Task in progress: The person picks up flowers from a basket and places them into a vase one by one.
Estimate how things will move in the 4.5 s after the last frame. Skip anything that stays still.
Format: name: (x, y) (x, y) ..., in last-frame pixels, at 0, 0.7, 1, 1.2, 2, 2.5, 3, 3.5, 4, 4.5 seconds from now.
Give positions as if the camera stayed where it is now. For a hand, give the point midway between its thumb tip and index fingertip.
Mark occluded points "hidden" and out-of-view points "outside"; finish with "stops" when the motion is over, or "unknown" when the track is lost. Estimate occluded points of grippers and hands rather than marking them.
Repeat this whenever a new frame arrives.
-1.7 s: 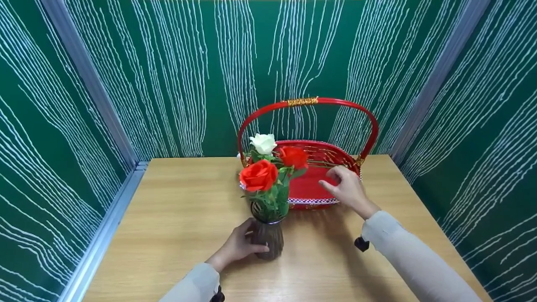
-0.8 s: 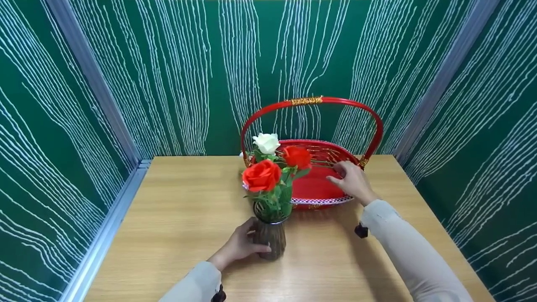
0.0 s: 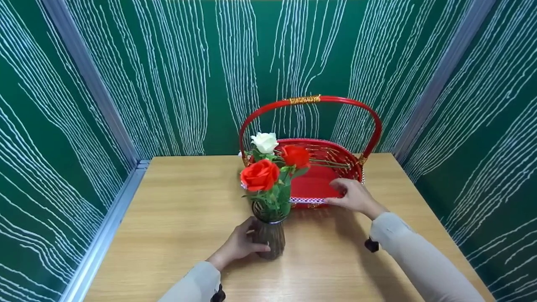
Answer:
right hand: (337, 190) (338, 204) (335, 209) (333, 212) (332, 204) (339, 183) (343, 175) (340, 171) stops

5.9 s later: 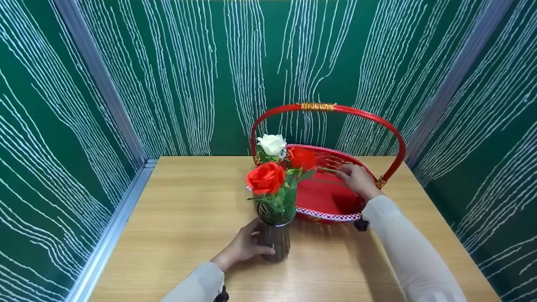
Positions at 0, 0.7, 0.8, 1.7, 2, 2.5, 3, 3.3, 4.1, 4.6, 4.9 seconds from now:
pale pink flower with white bud: (294, 157) (294, 149) (294, 148) (299, 147) (301, 148) (301, 142) (309, 130) (316, 120) (322, 111) (319, 105) (333, 104)
right hand: (346, 172) (351, 172) (351, 172) (359, 174) (363, 176) (361, 173) (358, 171) (360, 170) (351, 168) stops

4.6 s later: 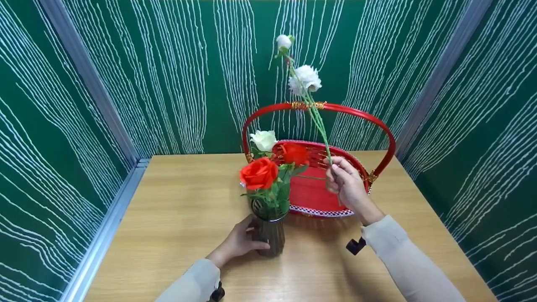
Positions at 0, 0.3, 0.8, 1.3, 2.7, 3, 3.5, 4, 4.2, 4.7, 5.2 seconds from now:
pale pink flower with white bud: (310, 101) (324, 99) (343, 114) (349, 120) (348, 129) (345, 137) (311, 152) (284, 167) (269, 177) (246, 196) (246, 196)
right hand: (339, 163) (339, 163) (328, 170) (328, 172) (312, 179) (306, 184) (293, 196) (283, 203) (284, 206) (290, 202) (302, 193)

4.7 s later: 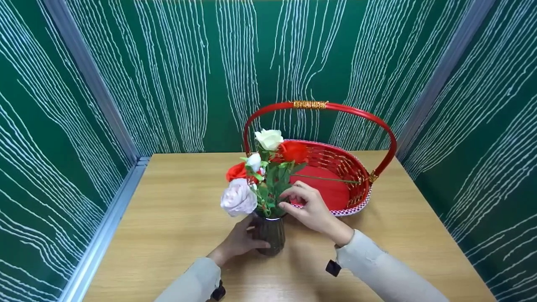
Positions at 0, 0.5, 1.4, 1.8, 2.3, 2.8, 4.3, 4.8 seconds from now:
right hand: (290, 201) (302, 192) (327, 184) (337, 183) (342, 184) (339, 183) (337, 176) (336, 179)

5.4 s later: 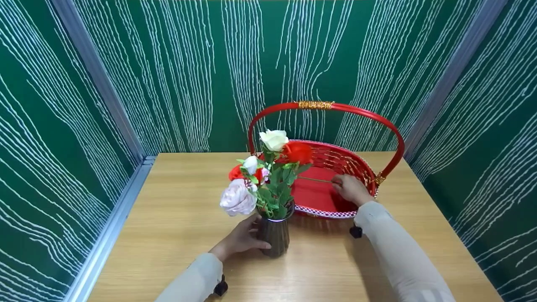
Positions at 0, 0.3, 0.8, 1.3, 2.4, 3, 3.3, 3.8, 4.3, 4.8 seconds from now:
light green rose: (300, 177) (299, 176) (298, 171) (297, 168) (300, 163) (300, 156) (303, 146) (306, 139) (320, 124) (344, 121)
right hand: (342, 182) (341, 181) (342, 177) (342, 178) (343, 176) (344, 173) (347, 170) (347, 168) (347, 166) (341, 172)

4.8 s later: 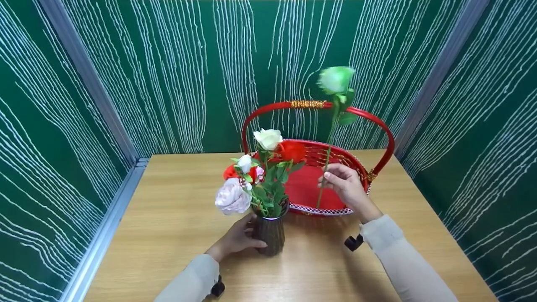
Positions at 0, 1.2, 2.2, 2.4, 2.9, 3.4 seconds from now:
light green rose: (336, 119) (366, 137) (334, 139) (328, 143) (304, 158) (302, 164)
right hand: (334, 170) (335, 166) (313, 178) (308, 183) (298, 199) (298, 196)

